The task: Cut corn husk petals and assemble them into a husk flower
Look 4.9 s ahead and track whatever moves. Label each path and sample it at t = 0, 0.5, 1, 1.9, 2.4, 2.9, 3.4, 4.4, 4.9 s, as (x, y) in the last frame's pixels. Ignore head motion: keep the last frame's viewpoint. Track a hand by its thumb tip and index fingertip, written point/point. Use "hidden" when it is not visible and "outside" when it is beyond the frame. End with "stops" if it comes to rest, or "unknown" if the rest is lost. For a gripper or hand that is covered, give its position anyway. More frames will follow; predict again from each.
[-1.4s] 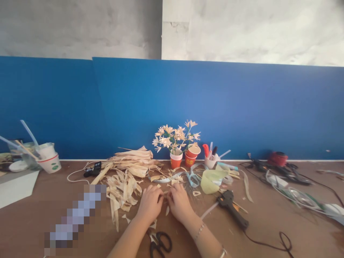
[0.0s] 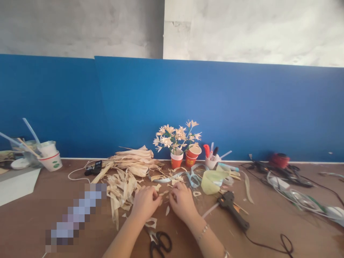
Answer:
small corn husk petal: hidden (162, 197) (163, 196) (166, 193) (166, 192) (166, 192) (164, 192) (167, 192) hidden
left hand: (157, 196)/(156, 199) (157, 200)/(160, 201) (159, 198)/(161, 199) (162, 195)/(163, 199) (160, 192)/(162, 196) (163, 193)/(164, 198) (159, 192)/(160, 195) (159, 195)/(160, 197) (164, 192)/(167, 193)
right hand: (173, 195)/(171, 199) (171, 196)/(166, 197) (169, 197)/(164, 198) (169, 195)/(168, 198) (172, 191)/(169, 191) (170, 194)/(168, 196) (171, 191)/(168, 190) (176, 190)/(173, 194) (170, 192)/(168, 195)

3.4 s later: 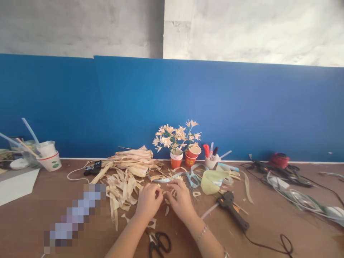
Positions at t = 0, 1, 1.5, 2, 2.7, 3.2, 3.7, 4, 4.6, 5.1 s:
right hand: (171, 191)/(168, 190) (176, 190)/(173, 194) (170, 192)/(168, 195) (170, 190)/(168, 192) (175, 189)/(173, 191) (171, 190)/(168, 192) (172, 192)/(170, 198) (176, 187)/(173, 192) (171, 194)/(169, 196) (172, 193)/(168, 192)

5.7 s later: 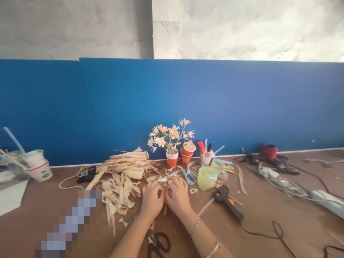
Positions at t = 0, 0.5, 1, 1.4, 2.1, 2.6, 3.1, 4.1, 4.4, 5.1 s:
pale green corn husk sheet: (207, 178) (207, 178) (207, 178) (207, 178) (199, 169) (169, 187) (169, 183) (186, 171) (202, 172) (202, 180)
thin corn husk strip: hidden hidden hidden hidden hidden hidden hidden (141, 179) (148, 179) (160, 188)
left hand: (161, 191)/(163, 194) (161, 190)/(163, 193) (152, 186)/(153, 188) (153, 184)/(152, 188) (160, 185)/(163, 187) (163, 186)/(168, 186) (167, 189)/(167, 194) (143, 180)/(146, 180) (149, 178)/(151, 179) (156, 181)/(157, 184)
right hand: (169, 190)/(167, 192) (169, 190)/(166, 189) (171, 189)/(169, 192) (168, 194)/(167, 198) (196, 169)/(196, 170) (171, 190)/(167, 187) (171, 189)/(168, 188) (192, 176)/(191, 176) (202, 173)/(201, 171) (164, 192)/(166, 200)

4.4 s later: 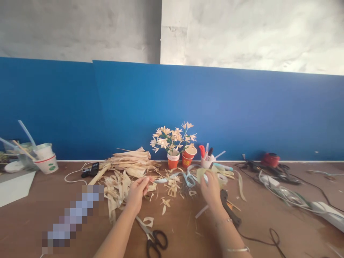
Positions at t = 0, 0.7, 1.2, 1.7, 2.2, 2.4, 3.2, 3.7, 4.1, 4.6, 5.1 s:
pale green corn husk sheet: (202, 176) (202, 183) stops
thin corn husk strip: (149, 178) (161, 188) (166, 190) (169, 192) (167, 190) (167, 190) (164, 190) (162, 187) (162, 186) (169, 188) (164, 186)
left hand: (150, 177)/(152, 179) (157, 180)/(157, 184) (167, 194)/(164, 195) (170, 192)/(168, 193) (167, 191)/(166, 190) (169, 195)/(168, 191) (158, 181)/(159, 187) (152, 178)/(152, 183) (151, 177)/(150, 181) (165, 194)/(170, 189) (161, 184)/(162, 187)
right hand: (202, 176)/(201, 174) (164, 192)/(165, 200) (170, 195)/(169, 197) (167, 191)/(169, 194) (167, 192)/(167, 195) (167, 190)/(170, 196) (166, 192)/(169, 196) (169, 190)/(172, 195) (170, 189)/(173, 194) stops

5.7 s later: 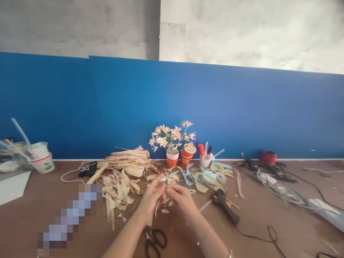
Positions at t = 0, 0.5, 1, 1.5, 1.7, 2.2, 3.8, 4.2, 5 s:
black hot glue gun: (223, 203) (223, 203) (223, 203) (223, 203) (223, 203) (223, 203) (195, 175) (184, 183) (185, 182)
pale green corn husk sheet: (201, 181) (201, 181) (208, 177) (191, 166) stops
thin corn husk strip: (164, 186) (171, 187) (166, 180) (168, 179) (170, 179) (173, 184) (167, 187) stops
left hand: (166, 185)/(164, 175) (172, 188)/(170, 196) (168, 181)/(166, 185) (170, 182)/(168, 184) (173, 183)/(170, 187) (173, 189)/(174, 191) (167, 187)/(167, 192) (169, 189)/(169, 194) (167, 190)/(169, 193)
right hand: (167, 188)/(164, 190) (171, 183)/(173, 189) (193, 176)/(194, 173) (182, 171)/(180, 171) (170, 178)/(167, 177) (173, 180)/(177, 186) (188, 179)/(186, 178) (175, 184)/(175, 186) (177, 182)/(177, 185)

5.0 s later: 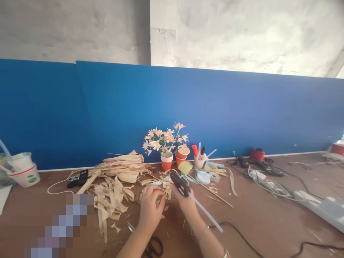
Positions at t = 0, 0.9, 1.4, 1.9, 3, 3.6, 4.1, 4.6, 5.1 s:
black hot glue gun: (180, 184) (170, 196) (171, 196) (170, 196) (170, 196) (174, 196) (194, 197) (213, 199) (213, 199)
thin corn husk strip: (163, 193) (155, 187) (155, 188) (156, 188) (155, 188) (156, 188) (151, 188) stops
small corn husk petal: hidden hidden hidden hidden hidden (160, 205) (160, 205) (161, 197) (162, 188)
left hand: (162, 194)/(164, 197) (154, 187)/(156, 190) (154, 187)/(156, 189) (154, 188)/(156, 190) (154, 187)/(155, 189) (155, 189)/(156, 192) (151, 188)/(152, 190) stops
right hand: (172, 185)/(173, 188) (165, 196)/(167, 200) (165, 196)/(168, 201) (166, 198)/(170, 203) (166, 197)/(169, 203) (174, 197)/(175, 197) unknown

